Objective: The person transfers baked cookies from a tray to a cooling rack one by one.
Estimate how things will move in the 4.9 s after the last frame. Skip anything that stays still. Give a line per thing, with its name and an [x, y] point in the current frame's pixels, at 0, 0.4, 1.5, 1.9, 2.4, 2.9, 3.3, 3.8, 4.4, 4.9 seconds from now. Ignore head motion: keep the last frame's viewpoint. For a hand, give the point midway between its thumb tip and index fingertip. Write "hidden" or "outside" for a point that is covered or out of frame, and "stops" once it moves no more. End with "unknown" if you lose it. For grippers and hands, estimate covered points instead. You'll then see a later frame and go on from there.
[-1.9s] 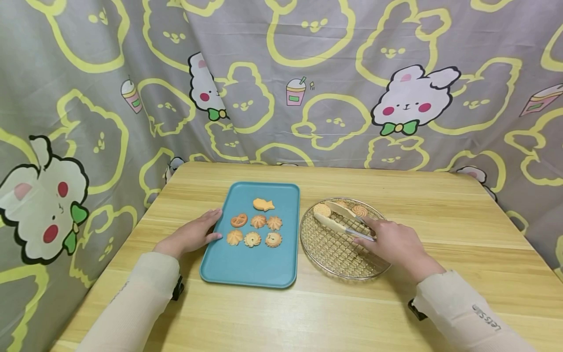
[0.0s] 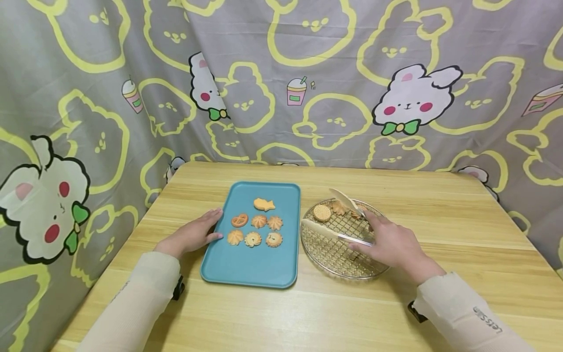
metal tongs with cream tips: [348, 226] [341, 226] [320, 239] [313, 242] [309, 243] [306, 243] [306, 242] [308, 240] [314, 233] [326, 229]
flower cookie with dark specks: [274, 239] [274, 239] [274, 239] [274, 239] [274, 239] [274, 239] [274, 238] [275, 235] [279, 224] [290, 216]
right hand: [359, 227] [351, 230] [328, 242] [320, 247] [315, 248] [312, 247] [312, 246] [315, 246] [322, 239] [334, 234]

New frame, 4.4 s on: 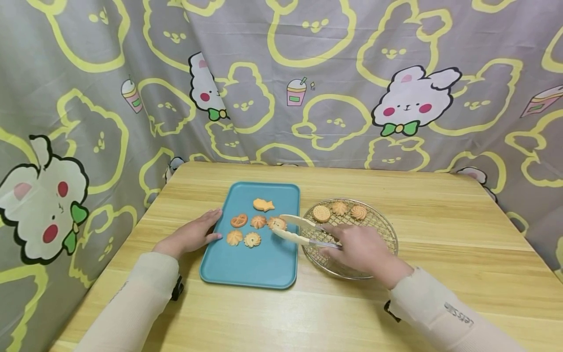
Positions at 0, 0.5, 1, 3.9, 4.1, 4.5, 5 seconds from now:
metal tongs with cream tips: [314, 234] [325, 230] [342, 227] [412, 239] stops
flower cookie with dark specks: [279, 225] [290, 216] [306, 210] [375, 224] stops
right hand: [321, 240] [333, 234] [351, 231] [422, 247] stops

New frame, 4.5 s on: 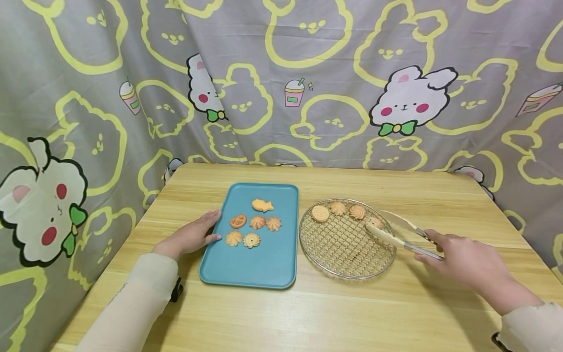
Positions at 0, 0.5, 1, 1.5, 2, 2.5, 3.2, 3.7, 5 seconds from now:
metal tongs with cream tips: [411, 239] [408, 237] [403, 233] [387, 231] [371, 232] [355, 230] [327, 233] [309, 237] [285, 246]
right hand: [421, 245] [419, 242] [414, 240] [397, 236] [379, 233] [363, 231] [335, 235] [315, 241] [291, 250]

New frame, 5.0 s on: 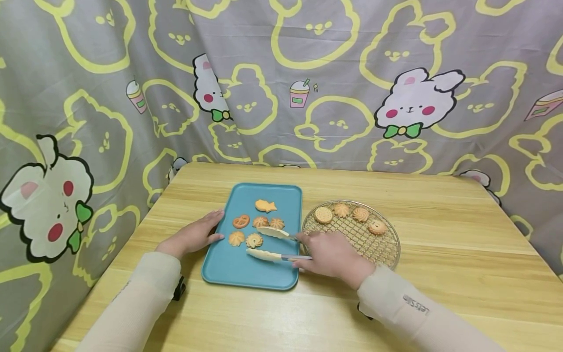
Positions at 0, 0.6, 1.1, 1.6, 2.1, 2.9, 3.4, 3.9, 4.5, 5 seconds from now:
metal tongs with cream tips: [288, 247] [284, 246] [285, 246] [290, 239] [304, 234] [335, 231] [351, 233] [366, 236] [373, 238] [374, 240]
flower cookie with dark specks: [254, 241] [254, 241] [255, 239] [258, 231] [272, 224] [301, 217] [316, 218] [332, 220] [341, 223] [343, 225]
right hand: [294, 251] [290, 249] [291, 249] [296, 244] [311, 239] [343, 237] [359, 238] [376, 241] [383, 244] [384, 246]

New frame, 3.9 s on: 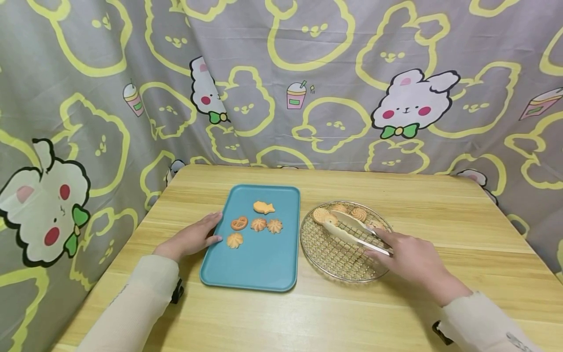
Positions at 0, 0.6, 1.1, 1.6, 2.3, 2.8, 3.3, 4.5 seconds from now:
metal tongs with cream tips: [363, 237] [370, 238] [372, 240] [372, 239] [368, 240] [357, 239] [341, 237] [290, 239]
flower cookie with dark specks: [330, 221] [339, 223] [341, 225] stops
right hand: [373, 241] [381, 244] [382, 246] [382, 245] [379, 246] [367, 243] [349, 240] [297, 242]

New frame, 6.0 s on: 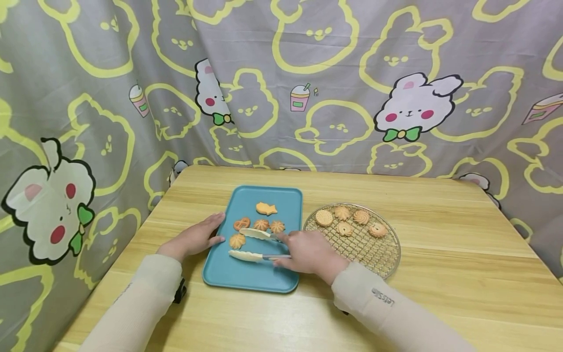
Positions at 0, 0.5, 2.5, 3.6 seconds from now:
metal tongs with cream tips: [268, 247] [267, 245] [311, 238] [354, 238]
golden swirl cookie: [238, 241] [238, 241] [278, 227] [319, 224]
right hand: [274, 251] [272, 248] [318, 244] [362, 242]

